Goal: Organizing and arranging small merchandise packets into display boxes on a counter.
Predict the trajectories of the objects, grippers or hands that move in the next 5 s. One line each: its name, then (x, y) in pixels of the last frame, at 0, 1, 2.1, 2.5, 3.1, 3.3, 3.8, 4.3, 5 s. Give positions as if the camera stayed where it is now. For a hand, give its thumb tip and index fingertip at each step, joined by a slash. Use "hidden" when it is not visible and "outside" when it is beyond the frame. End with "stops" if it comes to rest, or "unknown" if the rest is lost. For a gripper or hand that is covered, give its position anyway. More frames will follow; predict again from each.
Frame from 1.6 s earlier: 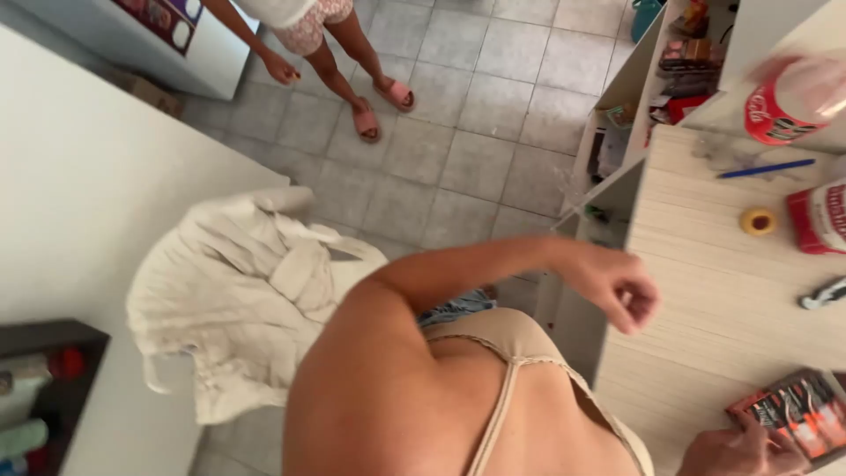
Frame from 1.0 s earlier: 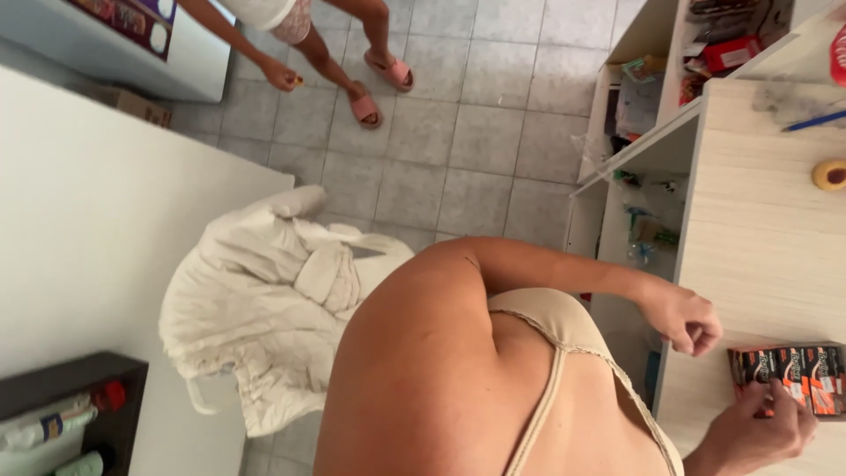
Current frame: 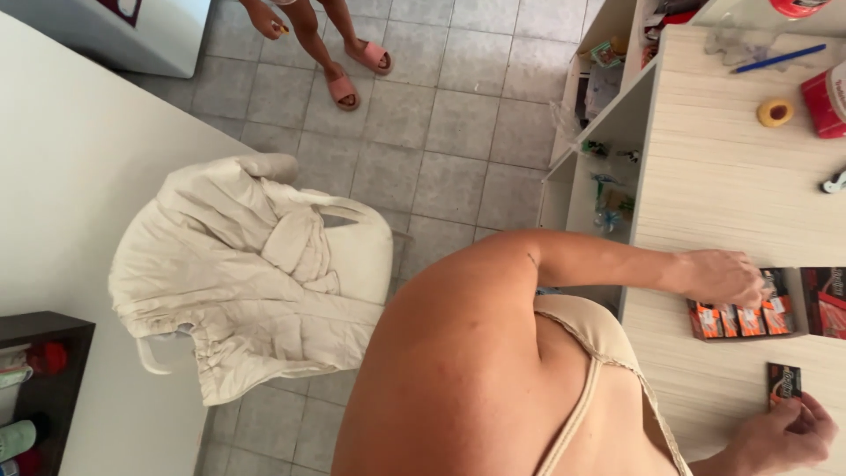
black and orange cardboard display box: (764, 303) (786, 305) stops
black and orange gum packet: (784, 385) hidden (763, 381) stops
black and orange gum packet: hidden (787, 366) (802, 392) stops
black and orange gum packet: hidden hidden (803, 312) outside outside outside stops
black and orange gum packet: hidden hidden hidden hidden hidden hidden (835, 367) (835, 392) outside
left hand: (736, 297)/(757, 294) (756, 354)/(765, 358) (752, 290)/(779, 294) (812, 336)/(829, 331) (749, 286)/(767, 276) (762, 265)/(786, 276) (816, 334)/(844, 347) (732, 280)/(762, 283) (760, 286)/(781, 290)
right hand: (798, 404)/(806, 396) (773, 374)/(785, 373) (796, 405)/(799, 413) (831, 400)/outside (819, 402)/(845, 405) (833, 410)/outside (835, 396)/outside outside (817, 417)/outside

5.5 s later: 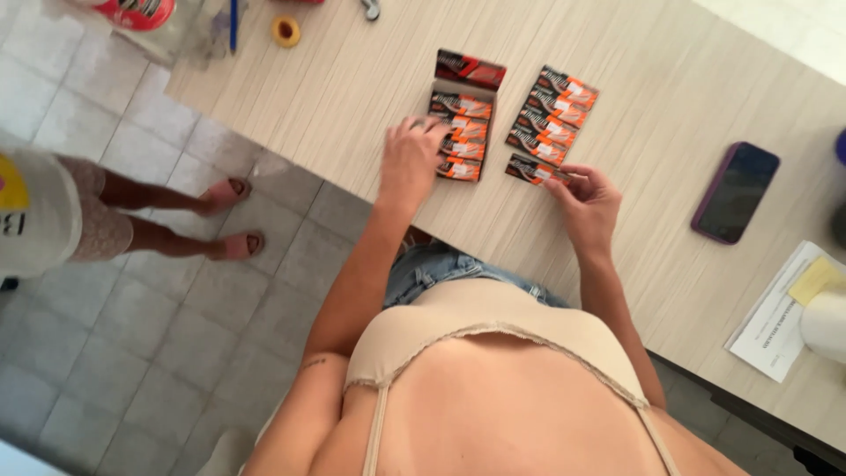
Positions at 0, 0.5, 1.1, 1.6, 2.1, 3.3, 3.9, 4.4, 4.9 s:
black and orange gum packet: hidden (460, 147) (494, 155) (567, 84) stops
black and orange gum packet: hidden hidden hidden hidden (454, 170) (555, 106) stops
black and orange gum packet: hidden hidden hidden hidden hidden (463, 112) (462, 109) (471, 121) (541, 126)
left hand: (445, 156)/(455, 129) (439, 149)/(446, 136) (495, 155)/(492, 134) (430, 176)/(444, 156) (423, 163)/(445, 158) (450, 116)/(452, 109) (449, 114)/(447, 106) (450, 116)/(455, 114) (441, 144)/(447, 121)
right hand: (545, 178)/(559, 164) (533, 169)/(545, 170) (515, 165)/(522, 148) (596, 80)/(596, 79) (594, 80)/(593, 81) (566, 110)/(575, 105) (572, 105)/(575, 121) (494, 130)/(502, 113) (557, 133)/(563, 128)

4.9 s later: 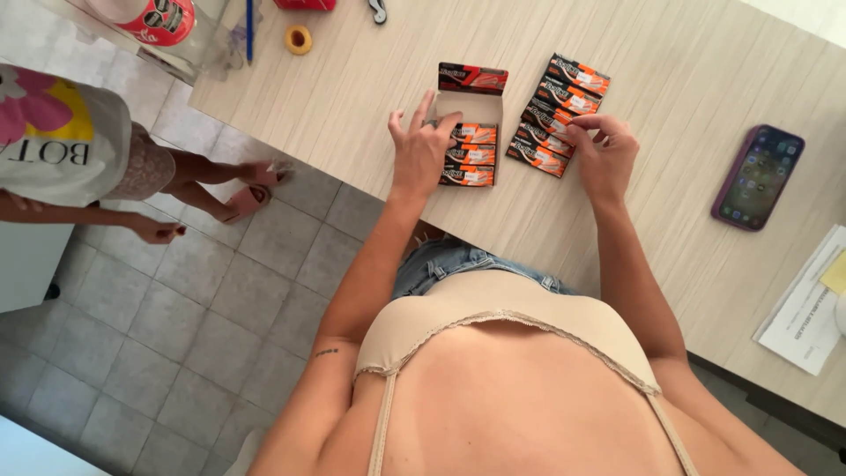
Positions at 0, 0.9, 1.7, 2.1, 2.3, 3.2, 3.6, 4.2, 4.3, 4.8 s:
black and orange gum packet: (471, 135) (545, 164) (555, 141) stops
black and orange gum packet: (471, 156) (471, 156) (478, 156) (478, 159) (476, 163) (540, 164) (543, 159) (550, 164) stops
black and orange gum packet: (468, 176) (468, 176) (468, 176) (468, 176) (468, 176) (473, 178) (474, 177) (551, 137) (526, 148) (475, 182)
left hand: (453, 143)/(458, 120) (533, 166)/(533, 151) (456, 176)/(464, 145) (453, 176)/(457, 156) (456, 170)/(459, 160) (456, 184)/(464, 162) (459, 178)/(464, 163) (486, 157)/(485, 139) (471, 174)/(469, 143) (457, 199)/(457, 186)
right hand: (568, 126)/(573, 121) (544, 171)/(556, 151) (573, 152)/(577, 141) (570, 149)/(574, 143) (570, 148)/(576, 144) (557, 165)/(567, 167) (559, 157)/(566, 164) (567, 147)/(579, 131) (550, 149)/(556, 136) (495, 179)/(495, 173)

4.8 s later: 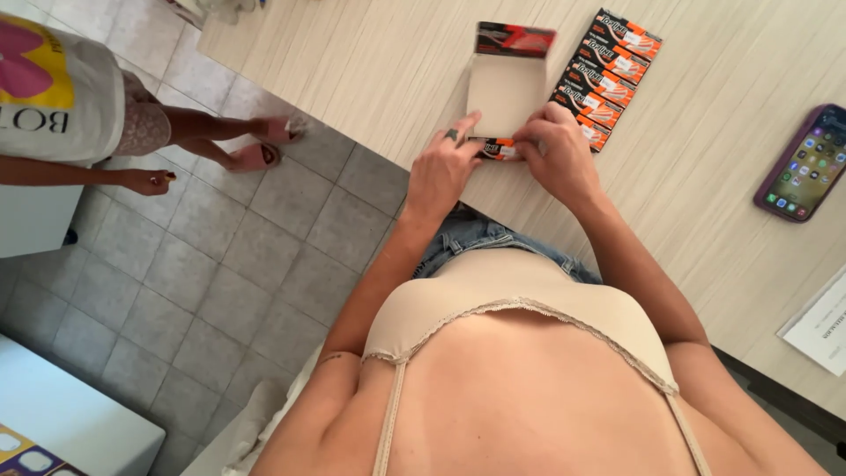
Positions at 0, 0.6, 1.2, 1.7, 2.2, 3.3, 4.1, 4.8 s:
black and orange gum packet: (573, 128) (573, 128) (573, 128) (573, 128) (573, 128) (573, 128) (573, 128) (571, 153)
black and orange gum packet: (588, 108) (588, 108) (588, 108) (588, 108) (588, 108) (546, 87) (507, 109) (507, 109)
black and orange gum packet: (586, 134) (577, 130) (573, 134) (514, 119) (495, 132) stops
left hand: (475, 168)/(476, 153) (485, 161)/(487, 154) (479, 156)/(486, 154) (473, 157)/(486, 151) (477, 156)/(487, 151) (492, 157)/(515, 135) (506, 150)/(511, 142) (508, 149)/(512, 141)
right hand: (517, 148)/(519, 141) (586, 148)/(597, 132) (580, 159)/(593, 134) (530, 115)/(537, 108) (523, 115)/(519, 114) (562, 98)/(569, 85) (576, 120)/(581, 105) (582, 158)/(599, 152)

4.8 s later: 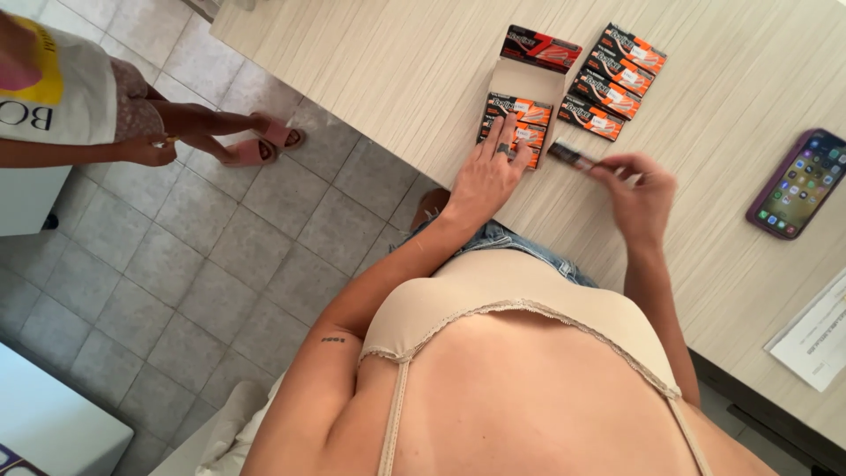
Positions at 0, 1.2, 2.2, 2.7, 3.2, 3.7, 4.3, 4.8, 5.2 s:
black and orange gum packet: (578, 160) (525, 90) stops
black and orange gum packet: (633, 48) (631, 50) (513, 154) stops
black and orange gum packet: (621, 73) (621, 73) (621, 73) (617, 76) (570, 87) (514, 138) stops
black and orange gum packet: (607, 97) (607, 97) (607, 97) (607, 97) (607, 97) (607, 97) (601, 99) (602, 99) (542, 98)
left hand: (516, 153)/(520, 145) (511, 156)/(523, 145) (492, 170)/(497, 138) (500, 167)/(513, 163) (493, 164)/(507, 165) (503, 165)/(514, 164) (497, 168)/(508, 166) (498, 167)/(506, 167) (504, 167)/(513, 165)
right hand: (587, 166)/(604, 161) (617, 61)/(611, 52) (513, 155)/(514, 142) (620, 85)/(634, 66) (579, 105)/(587, 97) (521, 137)/(522, 125) (614, 96)/(633, 64) (604, 107)/(620, 95) (554, 97)/(557, 93)

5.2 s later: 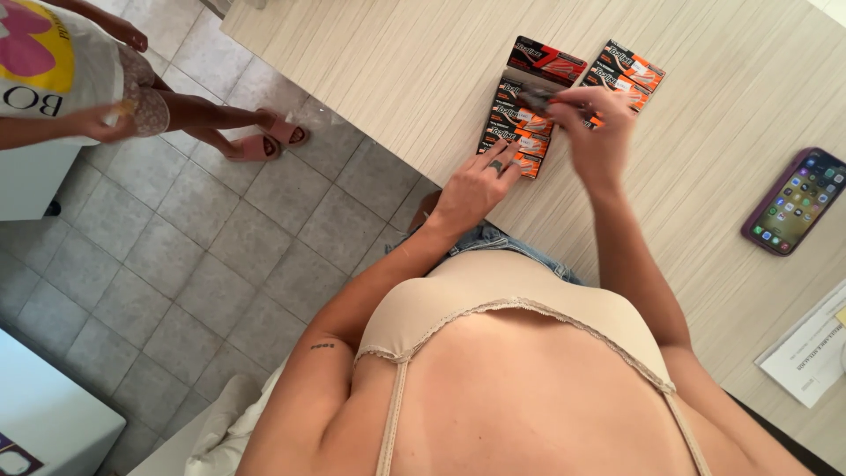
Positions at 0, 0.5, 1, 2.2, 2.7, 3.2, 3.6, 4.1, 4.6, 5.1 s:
black and orange gum packet: (589, 130) (589, 130) (591, 143) (531, 94) stops
black and orange gum packet: (616, 85) (616, 85) (616, 85) (616, 85) (616, 85) (616, 85) (616, 85) (624, 77) (514, 136) (519, 137)
black and orange gum packet: (633, 63) (633, 63) (633, 63) (633, 63) (629, 65) (507, 153) (510, 160) stops
black and orange gum packet: (542, 103) (521, 114) stops
left hand: (504, 170)/(512, 168) (510, 167)/(510, 171) (510, 169)/(513, 168) (506, 180)/(514, 136) (488, 178)/(474, 120) (501, 174)/(488, 115) (490, 168)/(496, 152) (496, 166)/(507, 163) stops
right hand: (554, 103)/(558, 99) (526, 115)/(528, 109) (598, 156)/(609, 141) (556, 88)/(545, 92) (631, 75)/(650, 66) (524, 152)/(527, 141) (602, 115)/(612, 102) (634, 92)/(642, 95) (528, 138)/(532, 128) (609, 112)/(623, 95)

